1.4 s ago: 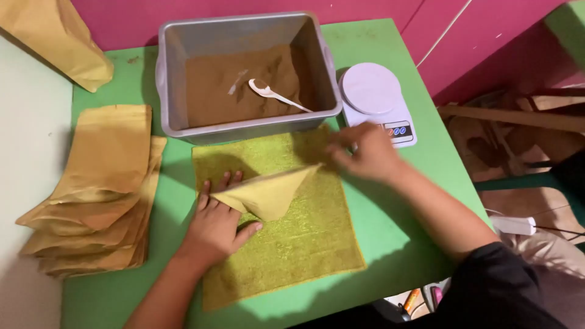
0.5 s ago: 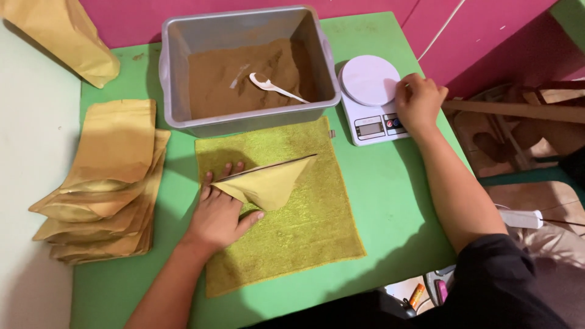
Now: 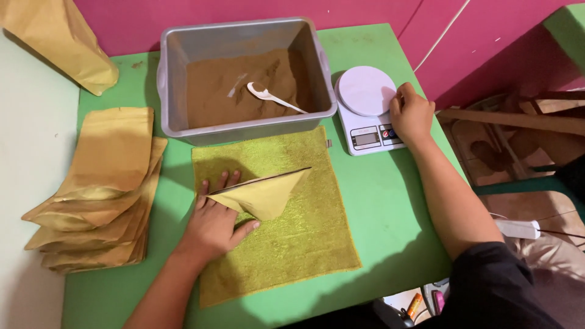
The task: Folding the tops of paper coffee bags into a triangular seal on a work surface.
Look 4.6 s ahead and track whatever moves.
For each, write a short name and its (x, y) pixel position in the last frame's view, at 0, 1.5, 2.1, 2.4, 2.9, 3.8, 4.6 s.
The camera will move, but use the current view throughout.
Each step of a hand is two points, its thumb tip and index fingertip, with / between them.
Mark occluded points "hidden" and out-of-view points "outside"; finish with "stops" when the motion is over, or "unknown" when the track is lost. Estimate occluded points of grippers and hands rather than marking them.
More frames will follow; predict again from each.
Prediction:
tan kraft paper coffee pouch: (263, 194) (270, 195) (278, 179) (280, 180) (263, 175) (314, 160) (282, 154)
left hand: (258, 224)/(247, 186) (252, 214)/(250, 192) (252, 207)/(234, 176) (266, 221)/(230, 175) (269, 208)/(232, 175) (270, 207)/(238, 157) (270, 206)/(238, 156)
right hand: (397, 100)/(400, 100) (281, 190)/(279, 189) (295, 184)/(302, 184) (291, 184)/(289, 181) (286, 181)/(293, 183) (299, 185)/(299, 182) (290, 185)/(302, 185)

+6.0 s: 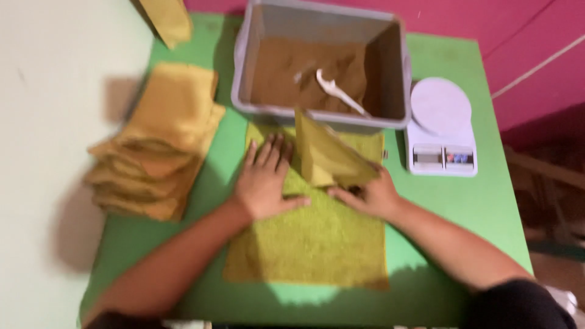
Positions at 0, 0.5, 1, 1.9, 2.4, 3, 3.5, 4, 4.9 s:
tan kraft paper coffee pouch: (329, 157) (321, 159) (311, 158) (314, 159) (316, 158) (333, 144) stops
right hand: (331, 191)/(350, 190) (367, 217)/(394, 154) (332, 184)/(339, 181) (333, 183)/(341, 180) (327, 185)/(337, 178) (335, 172)/(339, 174) (333, 171)/(341, 179) (436, 115)/(439, 108) (491, 101)/(492, 100)

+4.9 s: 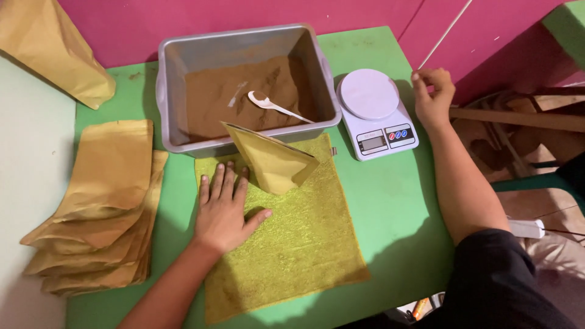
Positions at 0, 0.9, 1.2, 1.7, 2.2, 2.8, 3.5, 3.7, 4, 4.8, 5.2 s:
tan kraft paper coffee pouch: (273, 161) (273, 161) (272, 168) (274, 179) (304, 167) (286, 167) (286, 173) (287, 169) (301, 181) (286, 194) (381, 168)
left hand: (269, 212)/(244, 173) (270, 212)/(245, 172) (271, 211)/(246, 178) (270, 211)/(244, 174) (269, 210)/(243, 168) (272, 215)/(242, 172) (272, 216)/(242, 171) (272, 216)/(242, 172) (273, 218)/(244, 173) (269, 244)/(248, 193) (268, 244)/(254, 182)
right hand: (412, 75)/(413, 74) (371, 221)/(366, 183) (294, 187)/(302, 185) (292, 191)/(301, 191) (294, 188)/(300, 189) (296, 194)/(307, 190) (296, 195)/(300, 185) (294, 196)/(298, 188) (292, 202)/(295, 191) (311, 211)/(311, 201) (311, 198)/(313, 180)

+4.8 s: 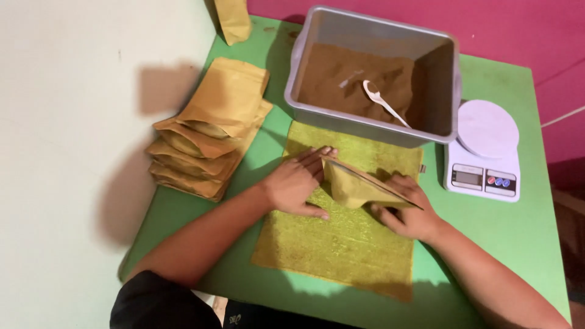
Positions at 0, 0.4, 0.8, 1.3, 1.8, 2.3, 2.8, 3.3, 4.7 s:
tan kraft paper coffee pouch: (359, 186) (473, 202) (393, 175) (392, 176) (380, 184) (373, 220) (372, 175) (365, 179) (369, 171)
left hand: (328, 222)/(326, 169) (326, 221)/(336, 162) (327, 222)/(337, 162) (327, 222)/(334, 164) (331, 219)/(337, 164) (336, 201)/(324, 199) (346, 195)/(326, 189) (334, 197)/(322, 191) (259, 230)/(254, 235)
right hand: (372, 212)/(376, 203) (378, 200)/(385, 186) (377, 205)/(381, 195) (375, 206)/(381, 196) (372, 209)/(377, 204) (378, 197)/(375, 179) (386, 200)/(387, 163) (392, 201)/(400, 154) (523, 271)/(536, 257)

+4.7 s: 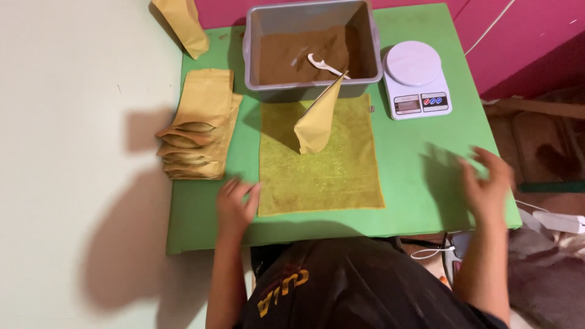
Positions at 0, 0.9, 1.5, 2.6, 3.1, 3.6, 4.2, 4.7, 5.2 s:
tan kraft paper coffee pouch: (318, 119) (318, 119) (323, 107) (331, 109) (325, 111) (339, 121) (323, 113) (326, 116) (322, 113)
left hand: (257, 188)/(255, 194) (306, 167)/(294, 152) (304, 128)/(300, 129) (301, 128)/(302, 123) (302, 131)/(302, 125) (300, 129)/(302, 123) (299, 136)/(297, 136) stops
right hand: (461, 164)/(470, 152) (388, 131)/(380, 115) (338, 126)/(342, 128) (340, 123)/(347, 128) (342, 136)/(343, 133) (342, 134)/(342, 133) (337, 131)/(334, 128) (342, 132)/(344, 134) (336, 132)/(338, 132)

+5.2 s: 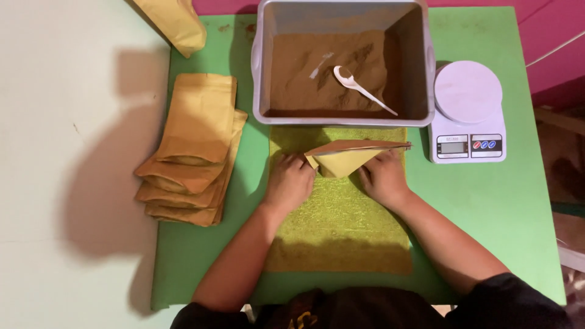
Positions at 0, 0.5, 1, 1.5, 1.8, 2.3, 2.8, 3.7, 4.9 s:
tan kraft paper coffee pouch: (347, 157) (344, 161) (335, 149) (340, 157) (342, 158) (344, 158) (343, 161) (344, 159) (343, 154)

